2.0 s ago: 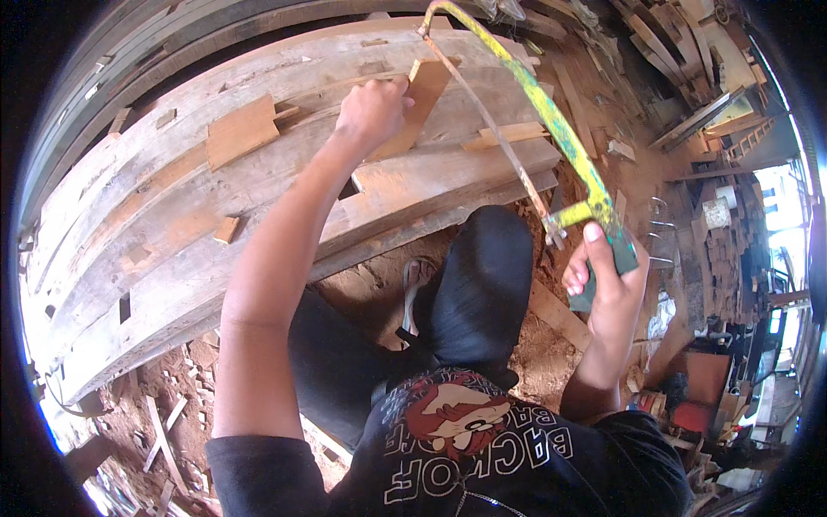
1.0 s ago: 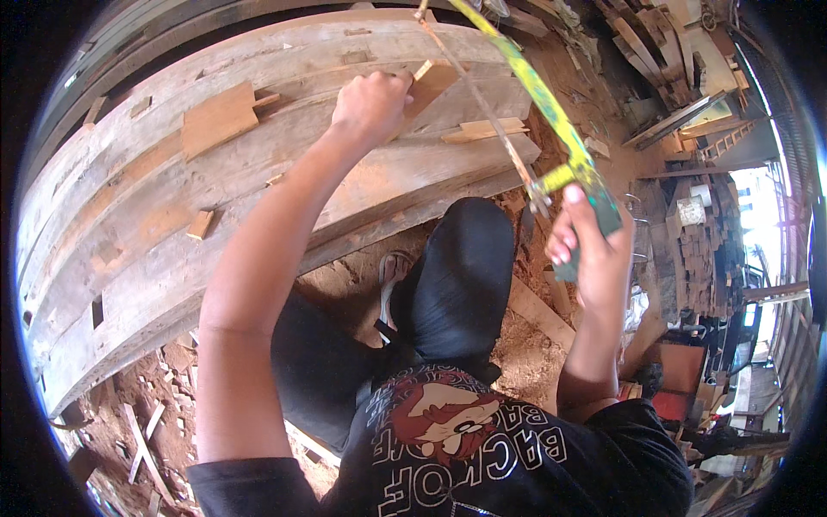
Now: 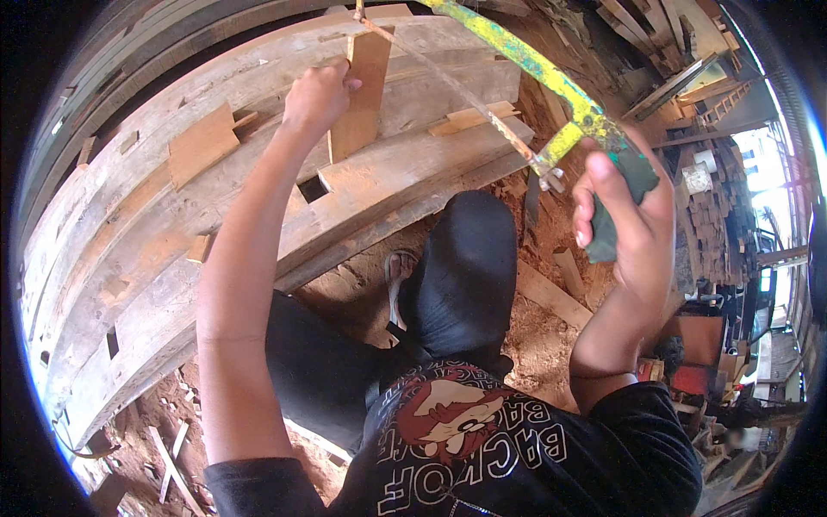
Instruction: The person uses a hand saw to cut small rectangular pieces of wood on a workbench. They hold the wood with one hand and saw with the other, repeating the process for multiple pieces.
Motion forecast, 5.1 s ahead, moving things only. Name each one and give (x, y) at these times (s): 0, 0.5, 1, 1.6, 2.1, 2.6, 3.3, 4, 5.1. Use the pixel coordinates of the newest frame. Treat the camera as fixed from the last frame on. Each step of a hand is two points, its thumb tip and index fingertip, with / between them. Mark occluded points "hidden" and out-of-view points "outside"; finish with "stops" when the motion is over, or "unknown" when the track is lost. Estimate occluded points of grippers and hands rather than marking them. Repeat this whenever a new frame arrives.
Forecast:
yellow-green hacksaw: (553, 78) (543, 85) (520, 62) (507, 47) (561, 95) (549, 81) (517, 66) (517, 53) (485, 90)
left hand: (356, 80)/(344, 74) (369, 89)/(353, 83) (367, 86)/(353, 80) (369, 88)/(352, 81) (361, 82)/(346, 75) (361, 79)/(344, 72) (362, 82)/(347, 78) (339, 80)/(319, 82) (336, 66)/(321, 66)
right hand: (599, 164)/(588, 152) (604, 168)/(600, 139) (560, 144)/(561, 120) (543, 119)/(540, 96) (614, 200)/(612, 175) (592, 159)/(586, 133) (541, 123)/(537, 98) (553, 111)/(549, 80) (499, 141)/(498, 145)

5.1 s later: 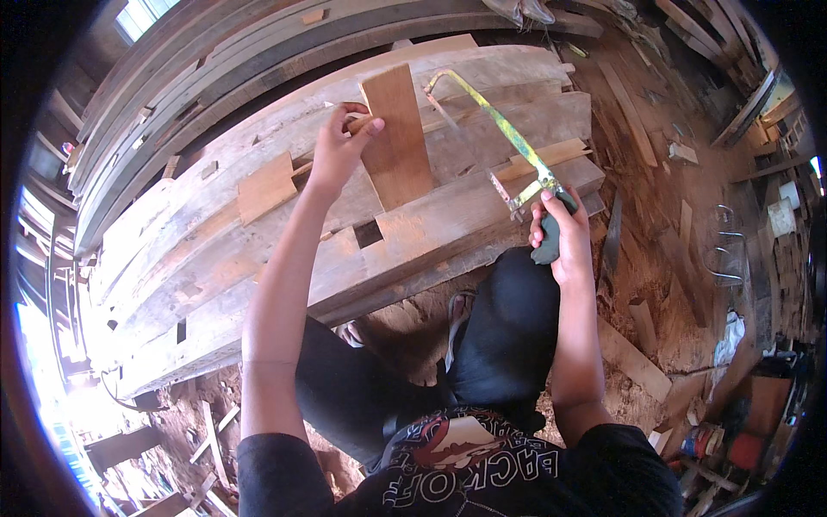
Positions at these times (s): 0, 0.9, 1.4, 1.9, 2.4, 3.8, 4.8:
notched brown wooden board: (397, 140) (380, 155) (373, 186) (388, 179) (390, 191) (378, 177) (394, 167)
left hand: (378, 119)/(367, 117) (367, 107)/(371, 113) (369, 114)/(377, 143) (371, 111)/(378, 132) (414, 143)/(389, 154) (337, 118)/(355, 126) (350, 114)/(372, 127)
right hand: (547, 194)/(548, 197) (556, 208)/(547, 218) (557, 206)/(543, 213) (548, 207)/(538, 216) (546, 213)/(531, 216) (590, 271)/(593, 261) (540, 376)/(550, 361)

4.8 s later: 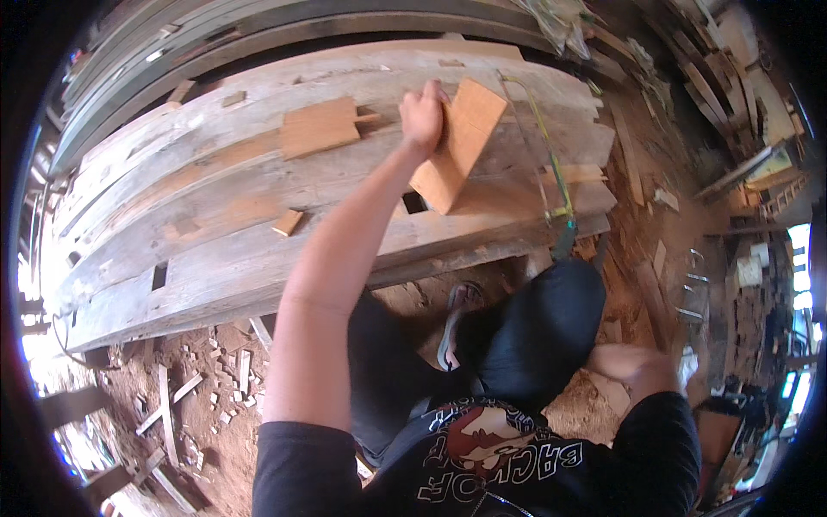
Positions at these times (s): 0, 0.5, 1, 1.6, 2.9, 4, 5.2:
notched brown wooden board: (457, 145) (429, 135) (409, 131) (450, 147) (453, 144) (449, 142) (471, 136)
left hand: (434, 81)/(444, 101) (413, 76)/(421, 94) (384, 76)/(396, 81) (352, 98)/(340, 99) (428, 388)/(419, 384) (433, 167)/(418, 98) (470, 137)/(467, 140)
right hand: (548, 366)/(554, 354) (493, 276)/(464, 289) (543, 75)/(506, 82) (456, 113)/(453, 118) (460, 108)/(461, 118) (463, 110)/(455, 126) (563, 236)/(549, 235)

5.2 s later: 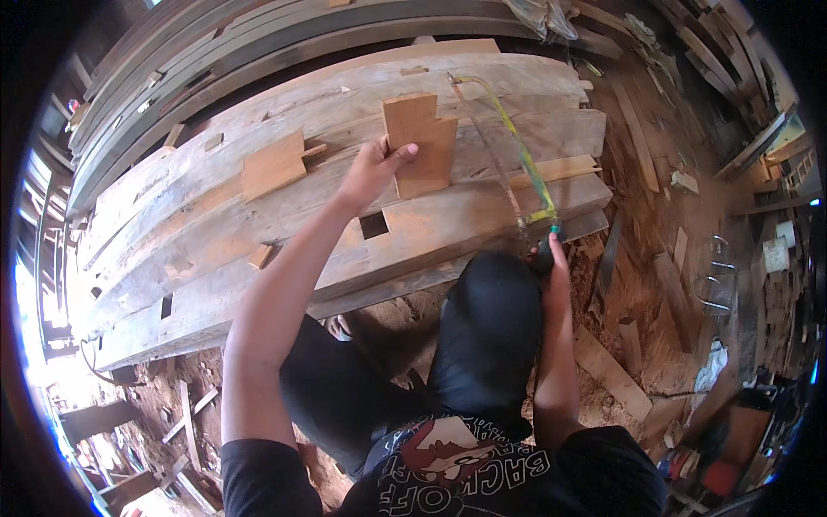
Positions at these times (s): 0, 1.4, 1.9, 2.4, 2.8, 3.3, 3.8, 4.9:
yellow-green hacksaw: (526, 158) (522, 142) (522, 148) (527, 143) (525, 139) (534, 129) (581, 99) (585, 123)
notched brown wooden board: (421, 145) (424, 155) (410, 149) (439, 138) (442, 132) (455, 129) stops
left hand: (418, 147)/(420, 149) (419, 114)/(421, 112) (401, 122)/(396, 112) (441, 113)/(418, 115) (422, 92)/(422, 107) (421, 99)/(422, 113) (423, 98)/(420, 113) (428, 104)/(424, 118)
right hand: (550, 237)/(536, 236) (537, 209)/(533, 211) (534, 210)/(528, 213) (538, 204)/(533, 209) (530, 205)/(526, 207) (547, 192)/(548, 204) (603, 183)/(602, 218) (605, 217)/(595, 256)

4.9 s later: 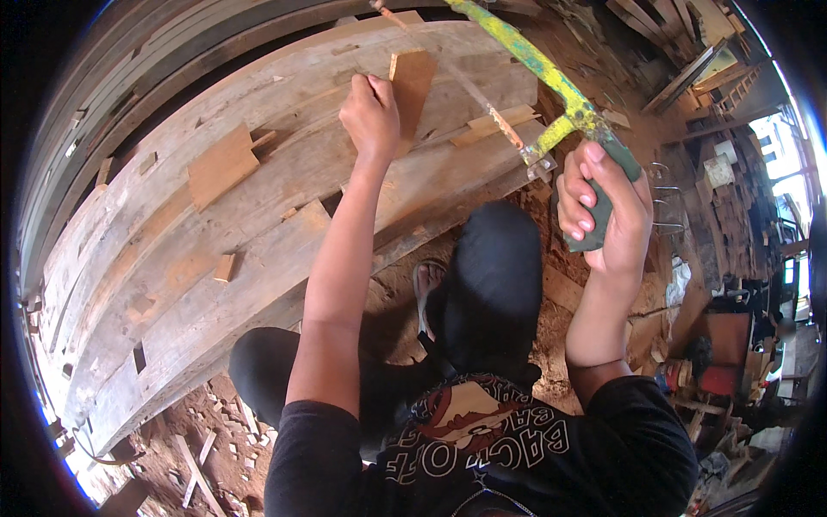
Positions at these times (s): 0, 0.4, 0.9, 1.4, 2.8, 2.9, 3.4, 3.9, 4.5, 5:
yellow-green hacksaw: (545, 71) (545, 77) (552, 87) (560, 91) (518, 71) (521, 69) (520, 76) (543, 79) (532, 56) (548, 75)
notched brown wooden board: (410, 101) (409, 100) (408, 99) (408, 100) (402, 104) (400, 105) (391, 110) (393, 109) (399, 111) (403, 111)
left hand: (376, 77)/(373, 92) (376, 77)/(373, 92) (376, 76)/(373, 90) (374, 73)/(372, 89) (367, 55)/(363, 57) (375, 56)/(369, 60) (391, 130)/(380, 112) (395, 117)/(391, 112) stops
right hand: (592, 142)/(588, 177) (588, 141)/(584, 179) (595, 151)/(590, 186) (596, 145)/(589, 178) (549, 128)/(546, 148) (552, 126)/(548, 144) (550, 141)/(548, 156) (594, 145)/(581, 159) (582, 110)/(573, 131) (578, 122)/(569, 155)

